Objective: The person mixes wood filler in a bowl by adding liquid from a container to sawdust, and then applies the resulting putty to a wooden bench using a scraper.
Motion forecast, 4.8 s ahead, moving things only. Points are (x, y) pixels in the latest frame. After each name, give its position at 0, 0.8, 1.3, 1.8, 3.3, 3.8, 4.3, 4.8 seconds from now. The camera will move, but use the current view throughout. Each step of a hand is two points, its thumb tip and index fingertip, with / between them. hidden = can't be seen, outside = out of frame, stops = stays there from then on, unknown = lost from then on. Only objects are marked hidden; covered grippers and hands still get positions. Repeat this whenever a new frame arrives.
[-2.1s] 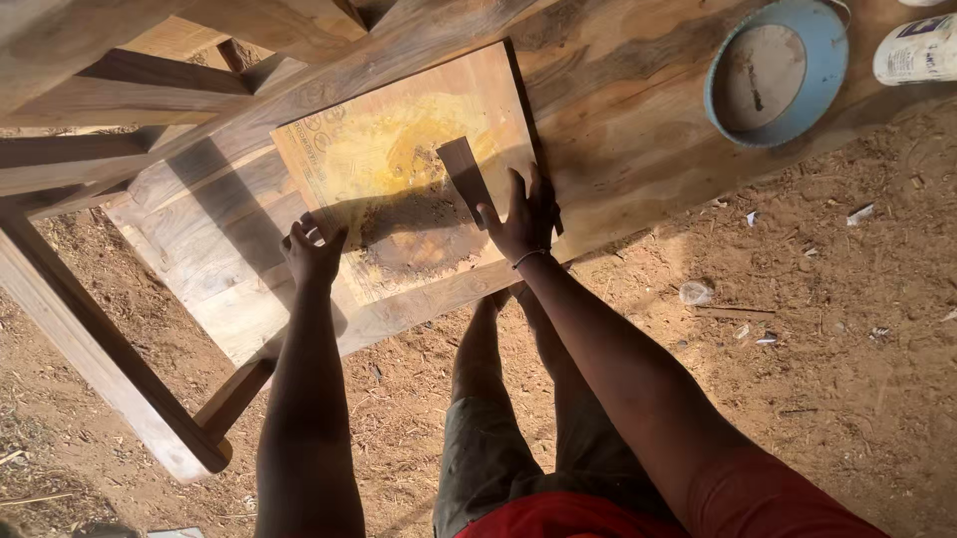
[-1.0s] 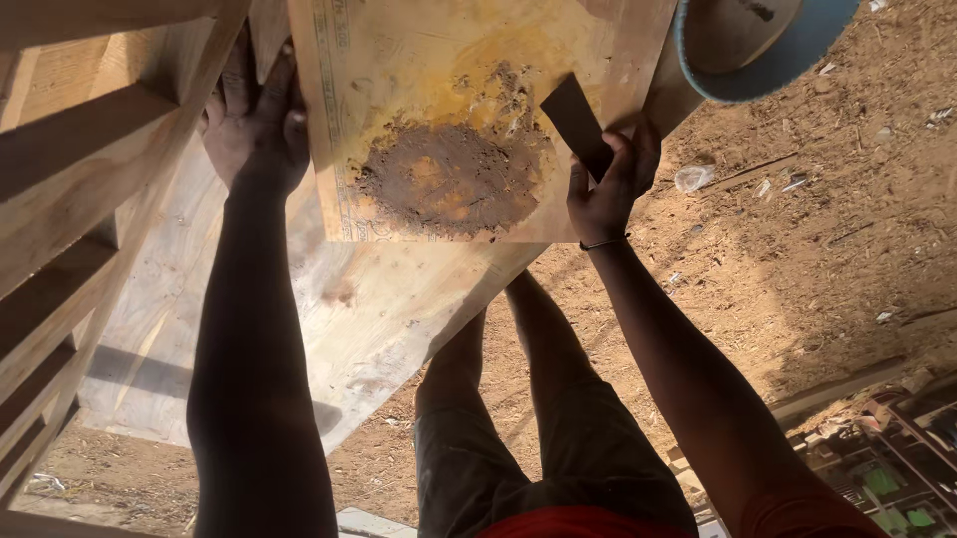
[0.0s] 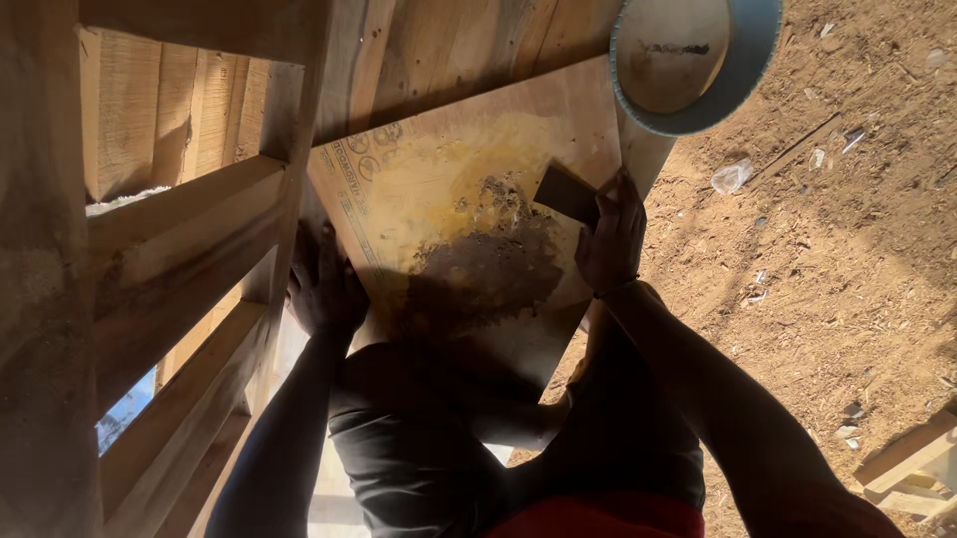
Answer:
stained plywood mixing board: (478, 217) (453, 278) (473, 224) (474, 186) (488, 285) stops
flat metal scraper: (570, 194) (575, 293) (590, 279) (591, 298) (488, 247) (460, 249) (469, 289) (436, 285)
white plastic jar: outside outside outside hidden hidden (647, 150) (507, 305) (478, 292)
left hand: (351, 268)/(327, 227) (412, 312)/(378, 261) (442, 281)/(405, 236) (429, 136)/(381, 77) (495, 242)/(487, 221) (481, 265)/(429, 225) (500, 348)/(463, 247) (486, 308)/(455, 259)
right hand: (587, 222)/(601, 193) (588, 309)/(579, 302) (585, 295)/(572, 292) (597, 321)/(585, 313) unknown

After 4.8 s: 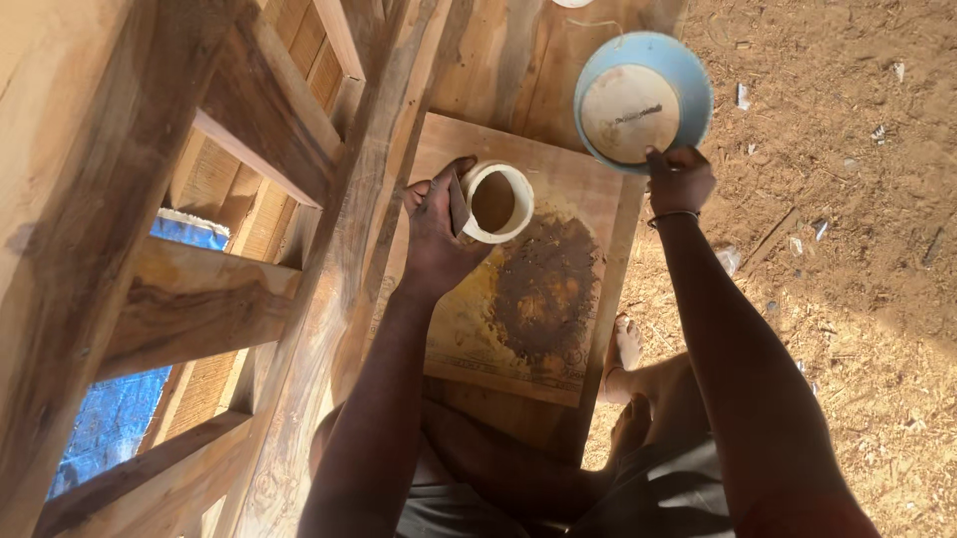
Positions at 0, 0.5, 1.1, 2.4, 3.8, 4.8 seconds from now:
flat metal scraper: (458, 205) (466, 245) (559, 314) (503, 236) (507, 234) (508, 243)
round blue sieve bowl: (643, 103) (559, 285) (532, 330) (545, 292) (552, 283) (550, 292)
white plastic jar: (493, 203) (516, 264) (603, 357) (614, 305) (624, 294) (647, 281)
left hand: (503, 239)/(471, 164) (517, 280)/(482, 195) (574, 357)/(601, 286) (497, 268)/(481, 232) (500, 278)/(484, 236) (503, 283)/(485, 242)
right hand: (650, 151)/(660, 162) (586, 312)/(600, 308) (656, 288)/(586, 272) (615, 292)/(661, 261) (618, 288)/(667, 258) (695, 264)/(664, 251)

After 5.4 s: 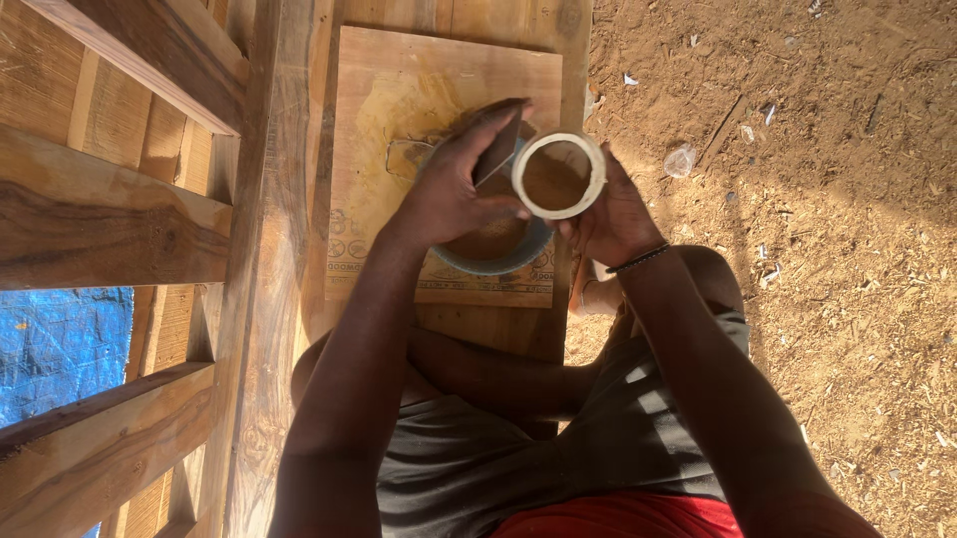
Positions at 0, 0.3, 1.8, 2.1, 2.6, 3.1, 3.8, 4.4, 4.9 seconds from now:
flat metal scraper: (498, 146) (502, 155) (363, 179) (370, 172) (375, 169) (366, 156) (355, 163) (371, 163) (375, 158)
round blue sieve bowl: (487, 209) (487, 209) (529, 174) (541, 163) (530, 166) (550, 138) (517, 144) (546, 131) (529, 143)
white plastic jar: (558, 175) (532, 173) (408, 177) (411, 172) (414, 168) (409, 159) (399, 174) (411, 172) (413, 169)
left hand: (533, 218)/(523, 103) (533, 235)/(525, 111) (438, 210)/(363, 142) (440, 203)/(364, 138) (447, 199)/(375, 133) (439, 196)/(368, 129) (423, 207)/(357, 139) (434, 209)/(379, 131) (434, 206)/(378, 134)
right hand: (613, 143)/(556, 155) (570, 169)/(528, 191) (592, 178)/(589, 163) (593, 180)/(591, 161) (595, 174)/(595, 158) (606, 157)/(603, 146) (592, 143)/(586, 134) (601, 150)/(598, 138) (600, 142)/(598, 123)

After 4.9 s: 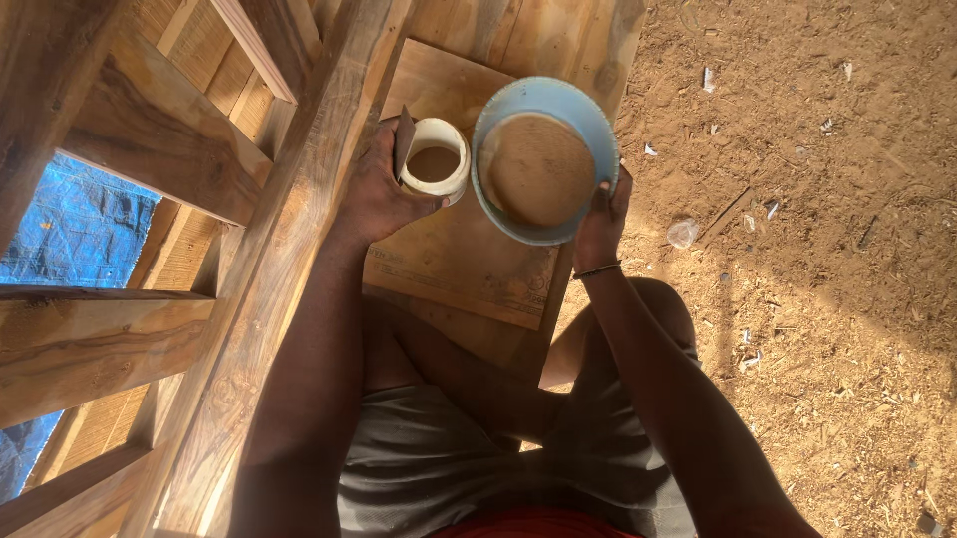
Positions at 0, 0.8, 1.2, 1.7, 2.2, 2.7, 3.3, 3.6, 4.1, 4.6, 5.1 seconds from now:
round blue sieve bowl: (544, 161) (563, 155) (551, 154) (564, 147) (547, 158) (545, 166) (553, 160) (551, 166) (553, 162) (560, 157) (546, 169)

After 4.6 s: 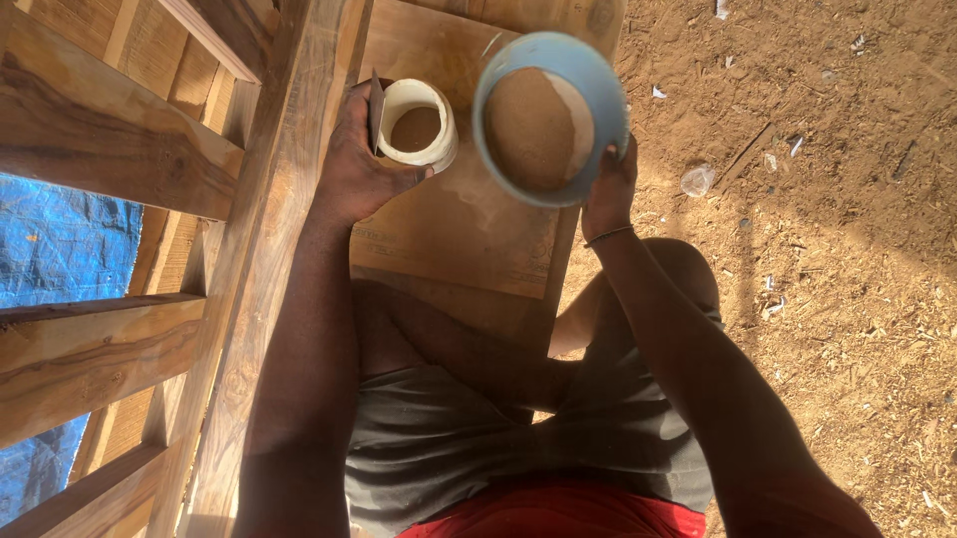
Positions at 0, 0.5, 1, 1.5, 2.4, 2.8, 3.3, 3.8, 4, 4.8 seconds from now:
round blue sieve bowl: (550, 120) (536, 134) (539, 134) (555, 125) (559, 113) (545, 126) (559, 110) (556, 113) (544, 117) (548, 121)
right hand: (604, 141)/(599, 126) (605, 146)/(602, 129) (612, 144)/(610, 127) (617, 146)/(619, 125) (609, 140)/(613, 121) (608, 141)/(609, 126) (599, 148)/(605, 123) (589, 161)/(600, 125) (582, 165)/(590, 126) (590, 156)/(601, 123)

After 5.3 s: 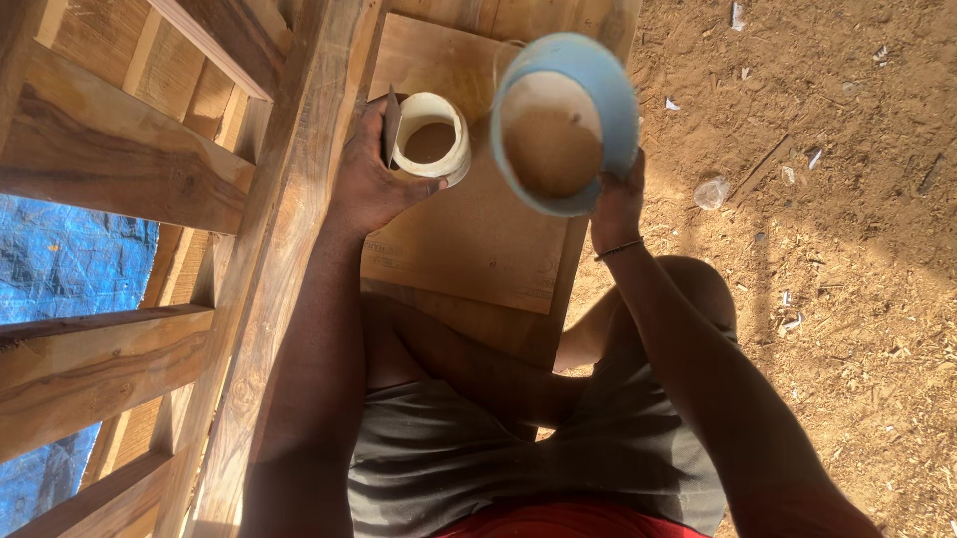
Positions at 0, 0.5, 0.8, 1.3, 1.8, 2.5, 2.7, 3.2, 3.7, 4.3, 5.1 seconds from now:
round blue sieve bowl: (564, 124) (545, 135) (548, 128) (573, 117) (570, 111) (549, 125) (571, 110) (547, 129) (542, 143) (571, 128) (538, 145)
right hand: (593, 170)/(608, 138) (596, 161)/(610, 136) (604, 155)/(617, 132) (612, 152)/(622, 133) (608, 156)/(615, 134) (596, 160)/(613, 134) (604, 156)/(619, 133) (598, 163)/(611, 140) (595, 173)/(611, 144) (597, 177)/(619, 150) (589, 177)/(608, 138)

